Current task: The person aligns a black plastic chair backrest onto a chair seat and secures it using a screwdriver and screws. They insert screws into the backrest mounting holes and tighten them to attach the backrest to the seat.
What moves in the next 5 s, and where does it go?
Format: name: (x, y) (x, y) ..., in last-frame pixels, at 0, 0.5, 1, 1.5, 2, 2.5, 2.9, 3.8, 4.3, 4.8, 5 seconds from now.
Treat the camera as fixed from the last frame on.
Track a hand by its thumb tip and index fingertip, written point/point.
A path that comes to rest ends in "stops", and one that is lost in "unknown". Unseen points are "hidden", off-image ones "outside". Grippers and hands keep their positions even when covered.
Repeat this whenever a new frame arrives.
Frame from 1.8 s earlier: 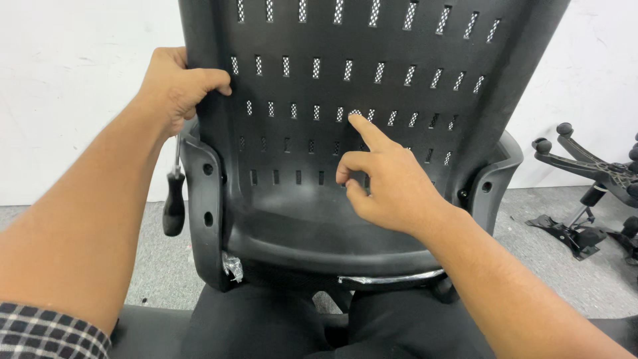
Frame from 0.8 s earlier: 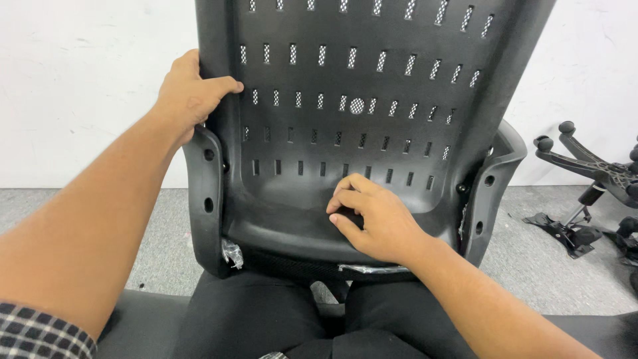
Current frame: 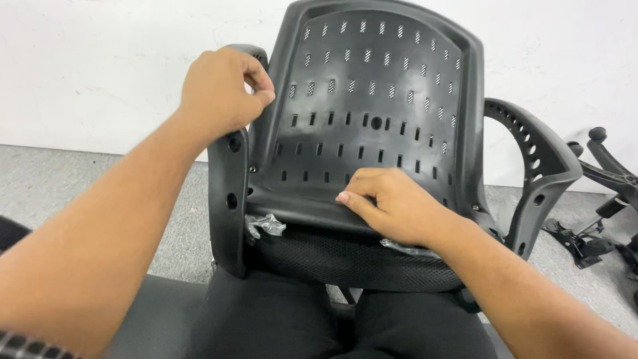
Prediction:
black perforated chair backrest: (377, 112) (384, 104) (389, 99) (395, 96) (389, 112) stops
black office chair seat with armrests: (354, 257) (361, 256) (375, 249) (392, 229) (365, 178) stops
black-handled screwdriver: hidden hidden hidden hidden (199, 254) (199, 254) (199, 254) (199, 254) (199, 254) (182, 196) (173, 192)
left hand: (266, 98)/(265, 93) (258, 151)/(216, 123) (268, 150)/(228, 132) (294, 134)/(249, 116) (200, 182)/(185, 161) (211, 221)/(210, 212) (229, 221)/(229, 219) (226, 211)/(229, 210) (223, 211)/(227, 212) (207, 210)/(180, 208) (205, 219)/(193, 224)
right hand: (342, 201)/(349, 206) (320, 229)/(329, 192) (336, 224)/(324, 184) (324, 197)/(323, 165) (207, 214)/(200, 211) (224, 236)/(225, 236) (241, 219)/(240, 221) (254, 218)/(257, 212) (239, 226)/(254, 222) (220, 219)/(221, 222) (205, 203)/(207, 209)

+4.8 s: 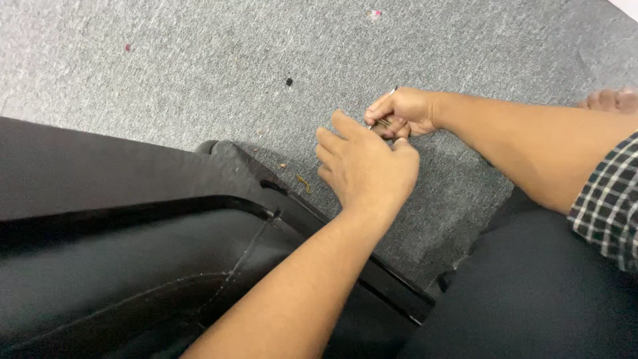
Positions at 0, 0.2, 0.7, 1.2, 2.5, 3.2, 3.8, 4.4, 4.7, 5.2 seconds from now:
brass-colored screw: hidden hidden (524, 145) hidden (536, 111) outside hidden hidden hidden hidden
left hand: (399, 145)/(338, 116) (383, 155)/(351, 147) (382, 147)/(369, 153) (380, 149)/(372, 155) (410, 168)/(403, 175) outside outside unknown
right hand: (372, 113)/(375, 122) (366, 91)/(372, 107) (515, 121)/(519, 128) (523, 137)/(525, 141) (536, 106)/(509, 78) outside outside unknown

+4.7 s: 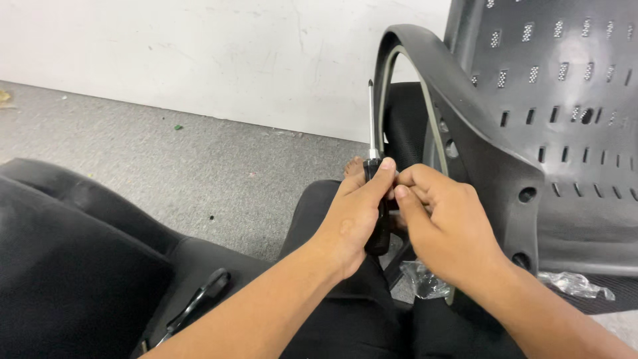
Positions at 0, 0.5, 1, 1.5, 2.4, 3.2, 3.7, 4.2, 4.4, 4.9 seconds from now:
black perforated chair backrest: (568, 100) (568, 100) (495, 91) (468, 82) (459, 81) (456, 81) stops
black office chair seat with armrests: (508, 229) (489, 219) (472, 229) (469, 232) (429, 228) (439, 228) stops
black-handled screwdriver: (374, 163) (396, 179) (348, 167) (300, 143) (254, 129) (251, 144) (248, 145) (254, 133) (260, 132) (263, 130)
brass-colored screw: hidden (541, 220) hidden hidden hidden hidden hidden (346, 127) (335, 122) (319, 130)
left hand: (386, 160)/(388, 189) (430, 181)/(416, 215) (380, 150)/(371, 180) (327, 125)/(322, 152) (281, 114)/(285, 134) (272, 122)/(269, 158) (272, 131)/(272, 161) (286, 121)/(285, 153) (293, 121)/(298, 149) (308, 128)/(309, 132)
right hand: (399, 191)/(391, 192) (504, 190)/(504, 194) (430, 189)/(442, 205) (376, 169)/(393, 182) (441, 212)/(447, 179) (436, 213)/(444, 178) (390, 155)/(365, 142) (357, 131)/(338, 120) (342, 123)/(333, 114) (325, 122)/(322, 113)

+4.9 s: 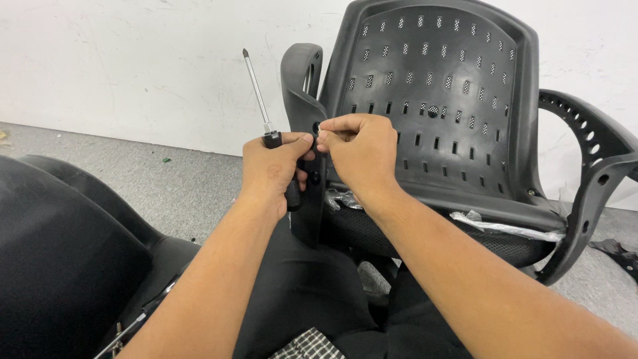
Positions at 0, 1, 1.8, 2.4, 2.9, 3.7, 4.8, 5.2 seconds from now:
black perforated chair backrest: (433, 102) (433, 102) (433, 102) (445, 103) (447, 93) (452, 71) (473, 68) (477, 67)
black office chair seat with armrests: (424, 231) (426, 236) (428, 234) (430, 237) (429, 239) (433, 236) (440, 238) (439, 239)
black-handled screwdriver: (271, 138) (276, 125) (279, 129) (279, 128) (279, 128) (278, 129) (280, 132) (271, 134)
left hand: (310, 137)/(311, 141) (319, 131)/(296, 138) (314, 130)/(294, 154) (316, 129)/(294, 152) (317, 129)/(295, 152) (313, 130)/(294, 152) (314, 130)/(293, 156) (314, 129)/(291, 144)
right hand: (324, 133)/(322, 125) (376, 138)/(377, 141) (445, 199)/(431, 219) (464, 181)/(448, 183) (454, 189)/(445, 182) (458, 172)/(435, 166) (472, 179)/(444, 167) (476, 180)/(445, 165)

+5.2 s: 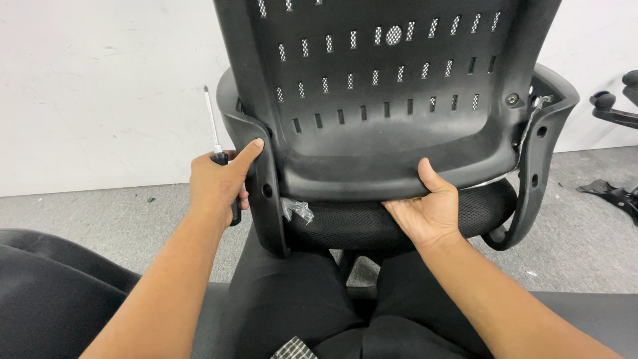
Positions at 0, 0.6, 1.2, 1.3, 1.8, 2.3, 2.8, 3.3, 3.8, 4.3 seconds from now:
black perforated chair backrest: (393, 52) (392, 50) (390, 55) (388, 57) (388, 58) (382, 60) (385, 58) (385, 59) (390, 63) (380, 61)
black-handled screwdriver: (219, 157) (185, 91) (217, 60) (217, 59) (218, 52) (215, 47) (211, 49) (213, 52) (190, 58) (223, 134)
left hand: (259, 143)/(244, 161) (226, 77)/(213, 82) (249, 45)/(241, 62) (248, 49)/(240, 62) (252, 47)/(239, 51) (256, 40)/(242, 46) (251, 39)/(239, 45) (252, 44)/(243, 49) (240, 53)/(226, 41) (265, 158)/(211, 105)
right hand: (424, 156)/(397, 149) (422, 160)/(395, 150) (405, 176)/(376, 173) (402, 175)/(372, 184) (398, 175)/(375, 195) (387, 183)/(390, 213) (448, 118)/(456, 115) (498, 15)/(502, 20) (484, 54)/(483, 39) (496, 71)/(487, 48)

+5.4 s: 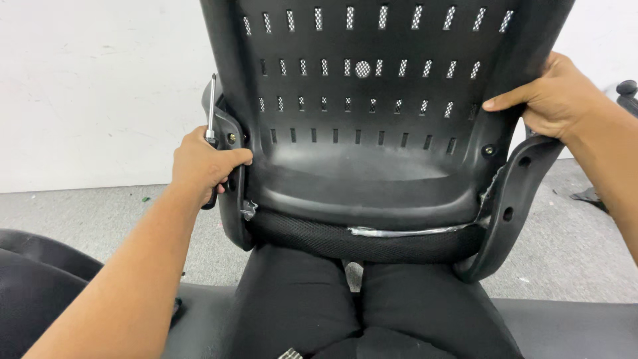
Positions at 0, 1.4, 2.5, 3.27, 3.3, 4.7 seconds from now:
black-handled screwdriver: (210, 141) (195, 143) (200, 138) stops
left hand: (247, 158)/(228, 148) (233, 135)/(227, 143) stops
right hand: (491, 100)/(488, 65) (491, 55)/(512, 37) (493, 58)/(508, 34) (488, 57)/(508, 42) (488, 57)/(509, 42) (491, 51)/(519, 27)

